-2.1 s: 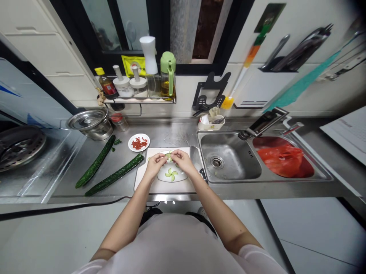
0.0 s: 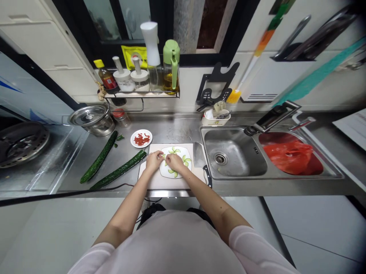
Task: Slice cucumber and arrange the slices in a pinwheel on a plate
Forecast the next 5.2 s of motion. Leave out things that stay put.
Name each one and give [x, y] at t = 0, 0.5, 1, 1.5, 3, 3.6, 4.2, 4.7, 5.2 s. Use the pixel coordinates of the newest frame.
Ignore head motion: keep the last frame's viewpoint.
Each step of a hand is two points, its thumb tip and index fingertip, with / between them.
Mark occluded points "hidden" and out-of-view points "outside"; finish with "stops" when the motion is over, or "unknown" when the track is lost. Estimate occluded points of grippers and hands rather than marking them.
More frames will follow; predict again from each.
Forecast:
pale green cucumber slice: hidden hidden hidden hidden hidden hidden [154, 155] [154, 155] [163, 153]
left hand: [162, 158]/[164, 154] [163, 157]/[164, 156] [164, 160]/[164, 157] [164, 159]/[164, 155] [165, 158]/[165, 155] [165, 158]/[165, 154] [153, 158]/[150, 154] [153, 157]/[153, 155] [163, 155]/[161, 152]
right hand: [167, 159]/[167, 161] [167, 162]/[166, 163] [166, 164]/[167, 164] [165, 164]/[167, 162] [166, 163]/[168, 162] [167, 164]/[168, 162] [171, 160]/[172, 160] [173, 162]/[173, 161] [167, 154]/[165, 153]

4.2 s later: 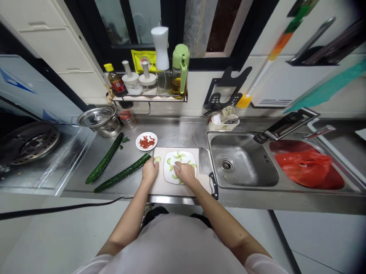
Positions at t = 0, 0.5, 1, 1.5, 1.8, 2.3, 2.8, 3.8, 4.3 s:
pale green cucumber slice: [158, 159] [159, 159] [167, 158] [170, 161] stops
left hand: [157, 162]/[155, 158] [157, 161]/[157, 159] [167, 160]/[166, 157] [168, 157]/[171, 159] [170, 163]/[170, 156] [171, 164]/[168, 152] [168, 165]/[170, 158] [167, 165]/[171, 160] [168, 164]/[168, 163]
right hand: [175, 166]/[176, 165] [177, 167]/[177, 166] [171, 160]/[170, 159] [173, 161]/[173, 162] stops

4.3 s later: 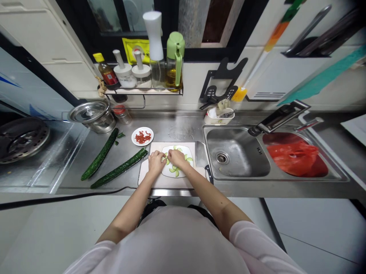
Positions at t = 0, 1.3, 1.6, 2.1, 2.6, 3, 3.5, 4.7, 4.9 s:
left hand: [165, 159]/[165, 157] [166, 158]/[160, 155] [166, 158]/[160, 154] [166, 158]/[161, 154] [166, 157]/[161, 153] [166, 157]/[161, 154] [166, 157]/[161, 154] [159, 158]/[158, 157] [159, 160]/[158, 159]
right hand: [169, 156]/[169, 156] [171, 155]/[171, 156] [170, 156]/[169, 157] [170, 155]/[169, 157] [169, 154]/[168, 155] [170, 155]/[169, 157] [170, 155]/[169, 157] [159, 140]/[158, 141] [153, 134]/[152, 137]

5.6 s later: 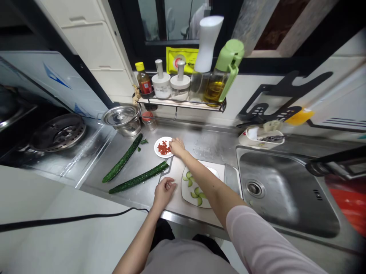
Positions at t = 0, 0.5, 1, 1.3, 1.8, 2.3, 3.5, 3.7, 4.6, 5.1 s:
small red chili piece: [170, 145] [178, 155] [194, 181] [201, 187] [204, 174] [202, 173] [201, 173] [201, 173] hidden hidden
left hand: [175, 183]/[173, 181] [174, 171]/[173, 172] [193, 181]/[192, 185] [199, 186]/[199, 189] [195, 175]/[195, 175] [199, 171]/[198, 170] [196, 169]/[196, 168] [195, 172]/[194, 171] [185, 186]/[185, 185] [179, 187]/[180, 185]
right hand: [171, 146]/[170, 147] [177, 155]/[175, 156] [195, 182]/[194, 181] [203, 188]/[202, 188] [206, 174]/[204, 174] [203, 172]/[202, 174] [208, 171]/[206, 171] [210, 172]/[208, 171] [170, 154]/[168, 155] [165, 153]/[164, 151]

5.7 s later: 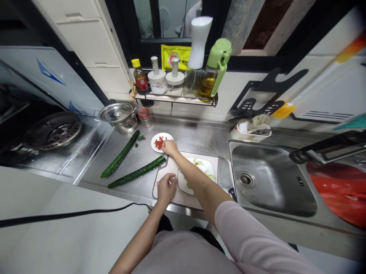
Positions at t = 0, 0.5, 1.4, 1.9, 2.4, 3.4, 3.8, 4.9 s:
small red chili piece: [162, 146] [166, 143] [197, 168] [190, 172] [179, 173] [199, 174] [206, 173] [208, 178]
left hand: [175, 178]/[175, 176] [175, 173]/[175, 172] [196, 167]/[194, 169] [191, 172]/[189, 174] [179, 172]/[178, 174] [200, 176]/[198, 177] [203, 176]/[201, 174] [205, 177]/[205, 177]
right hand: [164, 146]/[163, 147] [165, 144]/[166, 144] [198, 168]/[198, 166] [192, 169]/[191, 170] [173, 143]/[169, 142] [201, 175]/[200, 175] [210, 173]/[208, 174] [211, 179]/[209, 180]

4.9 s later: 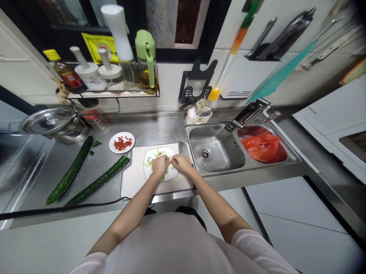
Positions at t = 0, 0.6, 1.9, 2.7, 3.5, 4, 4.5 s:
left hand: [169, 161]/[169, 161] [169, 161]/[168, 161] [169, 161]/[168, 160] [161, 157]/[161, 157] [146, 167]/[145, 166] stops
right hand: [173, 161]/[173, 163] [173, 161]/[173, 161] [173, 160]/[174, 160] [178, 157]/[178, 158] [177, 157]/[176, 159] [152, 148]/[151, 149] [135, 141]/[135, 143]

